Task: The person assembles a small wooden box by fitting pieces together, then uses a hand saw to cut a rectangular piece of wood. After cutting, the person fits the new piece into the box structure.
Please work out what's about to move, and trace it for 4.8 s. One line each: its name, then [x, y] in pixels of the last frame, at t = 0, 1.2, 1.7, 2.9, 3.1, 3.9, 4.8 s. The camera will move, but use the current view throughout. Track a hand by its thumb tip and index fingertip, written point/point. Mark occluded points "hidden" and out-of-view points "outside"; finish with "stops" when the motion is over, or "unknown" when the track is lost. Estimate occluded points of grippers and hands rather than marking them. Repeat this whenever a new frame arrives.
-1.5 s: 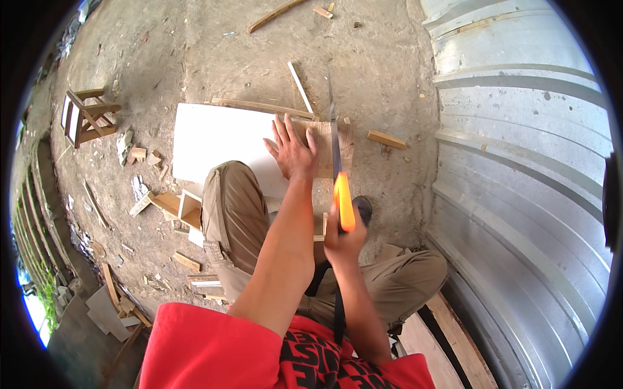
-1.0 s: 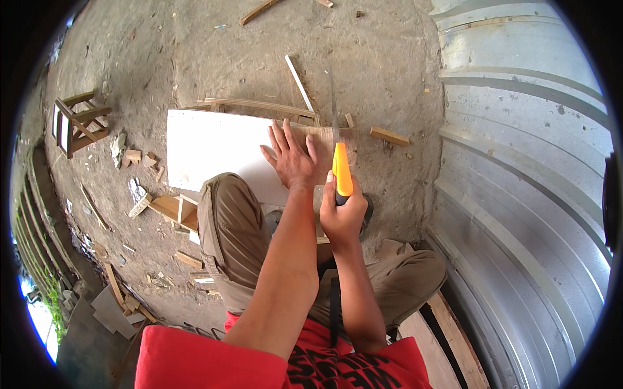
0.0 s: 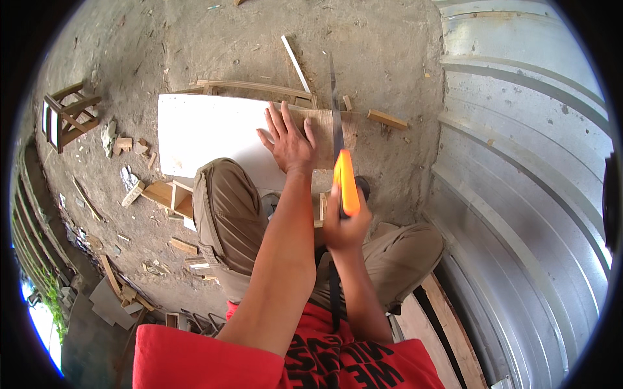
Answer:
hand saw with orange handle: [342, 151] [345, 107] [347, 109] [346, 105] [347, 218] [346, 107] [354, 220]
right hand: [335, 194]/[340, 194] [335, 153]/[336, 156] [340, 152]/[341, 156] [339, 148]/[341, 148] [342, 265]/[346, 258] [340, 154]/[341, 158] [349, 266]/[349, 260]

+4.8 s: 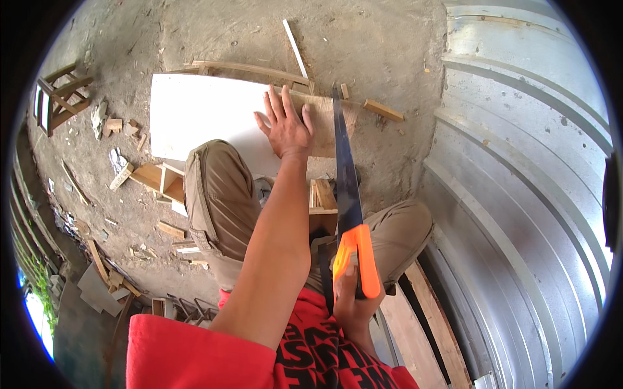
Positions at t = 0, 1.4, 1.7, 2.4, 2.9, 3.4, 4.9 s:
hand saw with orange handle: [349, 209] [342, 89] [394, 103] [375, 113] [355, 144] stops
rectangular brown wood panel: [319, 124] [309, 109] [324, 124] [319, 123] [314, 129] [217, 193] [152, 296]
left hand: [306, 106]/[284, 87] [309, 104]/[285, 85] [308, 102]/[286, 83] [305, 101]/[279, 83] [293, 115]/[265, 94] [224, 195]/[174, 195] [101, 278]/[116, 245]
right hand: [342, 256]/[343, 249] [326, 104]/[331, 108] [386, 135]/[378, 134] [350, 147]/[364, 138] [340, 122]/[352, 107] [266, 167]/[278, 137] [107, 268]/[98, 260]

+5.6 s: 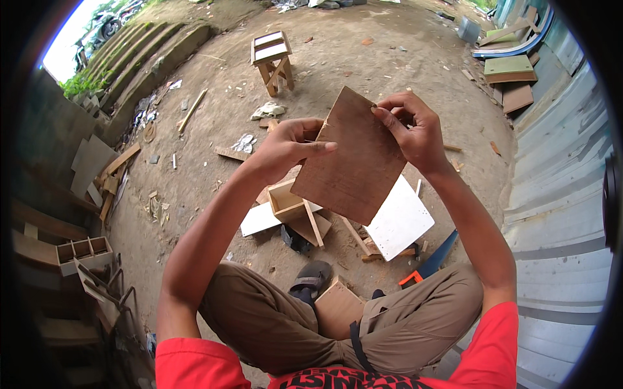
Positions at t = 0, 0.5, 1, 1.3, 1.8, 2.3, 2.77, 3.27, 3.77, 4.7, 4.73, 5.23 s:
rectangular brown wood panel: [352, 158] [321, 155] [364, 195] [380, 201] [378, 198] [378, 198] [378, 198] [378, 198] [377, 197] [423, 197] [427, 196] [394, 174]
wooden box structure with white panels: [289, 201] [289, 201] [289, 201] [289, 201] [287, 200] [267, 197] [252, 181] [298, 185] [305, 212] [347, 197] [351, 195] [372, 192]
left hand: [332, 148]/[335, 132] [320, 152]/[316, 140] [298, 206]/[291, 197] [264, 244]/[257, 233] [237, 248]/[230, 242] [217, 244]/[207, 240] [217, 168]/[223, 178] [271, 139]/[271, 156] [301, 163]/[289, 174] [344, 158]/[330, 166] [348, 156]/[335, 165] [370, 133]/[362, 148]
right hand: [377, 116]/[381, 107] [353, 134]/[367, 139] [362, 170]/[369, 171] [365, 186]/[369, 184] [303, 218]/[314, 201] [302, 213]/[302, 205] [311, 204]/[304, 182] [385, 200]/[392, 187] [393, 234]/[398, 193] [418, 226]/[446, 203] [423, 221]/[449, 206] [405, 220]/[425, 176]

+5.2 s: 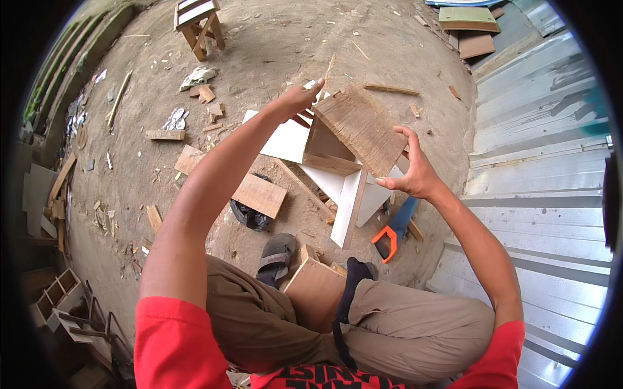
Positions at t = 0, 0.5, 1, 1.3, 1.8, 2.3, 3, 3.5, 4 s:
rectangular brown wood panel: [360, 129] [347, 127] [336, 130] [334, 128] [328, 126] stops
wooden box structure with white panels: [331, 151] [331, 164] stops
left hand: [322, 82]/[313, 101] [311, 128]/[307, 120] [297, 135]/[296, 130] [294, 128]/[295, 125] [282, 117]/[292, 124] [291, 132]/[289, 118] [296, 134]/[295, 120] stops
right hand: [379, 184]/[396, 128] [374, 173]/[394, 120] [368, 152]/[367, 145] [373, 146]/[377, 137] [372, 147]/[376, 137] [371, 147]/[373, 138] [365, 152]/[372, 140] [360, 158]/[372, 141] [353, 160]/[379, 133]

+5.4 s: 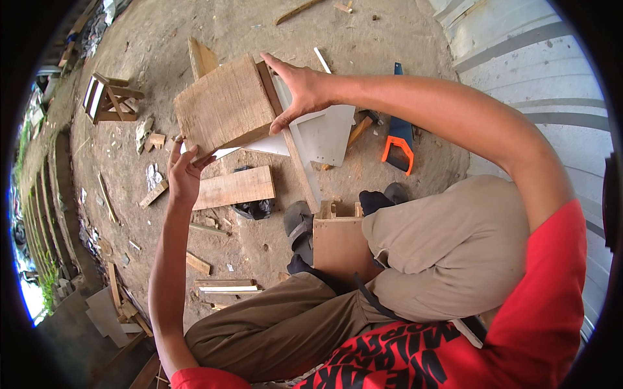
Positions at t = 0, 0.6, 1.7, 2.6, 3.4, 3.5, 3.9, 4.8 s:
rectangular brown wood panel: [225, 105] [225, 105] [230, 99] [231, 97] [232, 100] [232, 101] [233, 100] [273, 20]
left hand: [192, 150]/[190, 132] [195, 146]/[189, 130] [206, 133]/[199, 121] [209, 132]/[204, 118] [208, 133]/[202, 121] [208, 134]/[202, 122] [207, 136]/[199, 123] [239, 141]/[215, 118]
right hand: [277, 137]/[263, 58] [278, 135]/[264, 59] [262, 95]/[270, 46] unknown

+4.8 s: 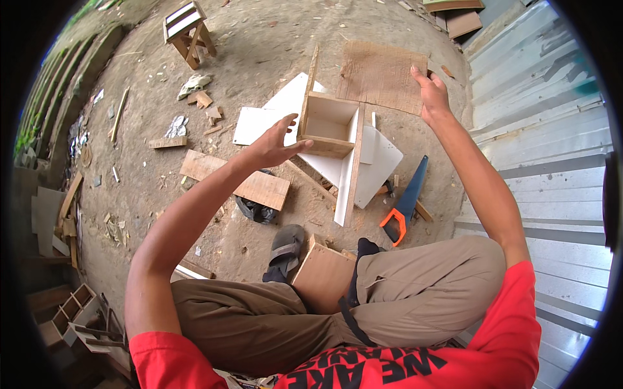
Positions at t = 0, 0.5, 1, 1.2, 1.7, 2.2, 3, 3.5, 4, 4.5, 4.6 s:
rectangular brown wood panel: [382, 78] [382, 80] [412, 98] [437, 79] [476, 105] [476, 119] [430, 155] [409, 161] [404, 158] stops
wooden box structure with white panels: [330, 125] [327, 126] [328, 106] [341, 86] [406, 99] [409, 134] [376, 151] [384, 136] [380, 130] stops
left hand: [308, 144]/[295, 115] [309, 119]/[288, 105] [304, 88]/[296, 94] [314, 64]/[313, 67] [384, 91]/[385, 87] [382, 131]/[389, 121] [351, 166]/[359, 155] [371, 160]/[370, 152] [367, 156]/[365, 161] [370, 164]/[369, 160] [371, 163]/[370, 159]
right hand: [409, 67]/[414, 68] [404, 82]/[400, 83] [435, 109]/[428, 110] [457, 98]/[449, 98] [489, 133]/[481, 126] [488, 149]/[483, 141] [440, 177]/[437, 171] [403, 194]/[405, 191] [430, 170]/[433, 170] [431, 168]/[432, 163] [433, 166]/[433, 161]

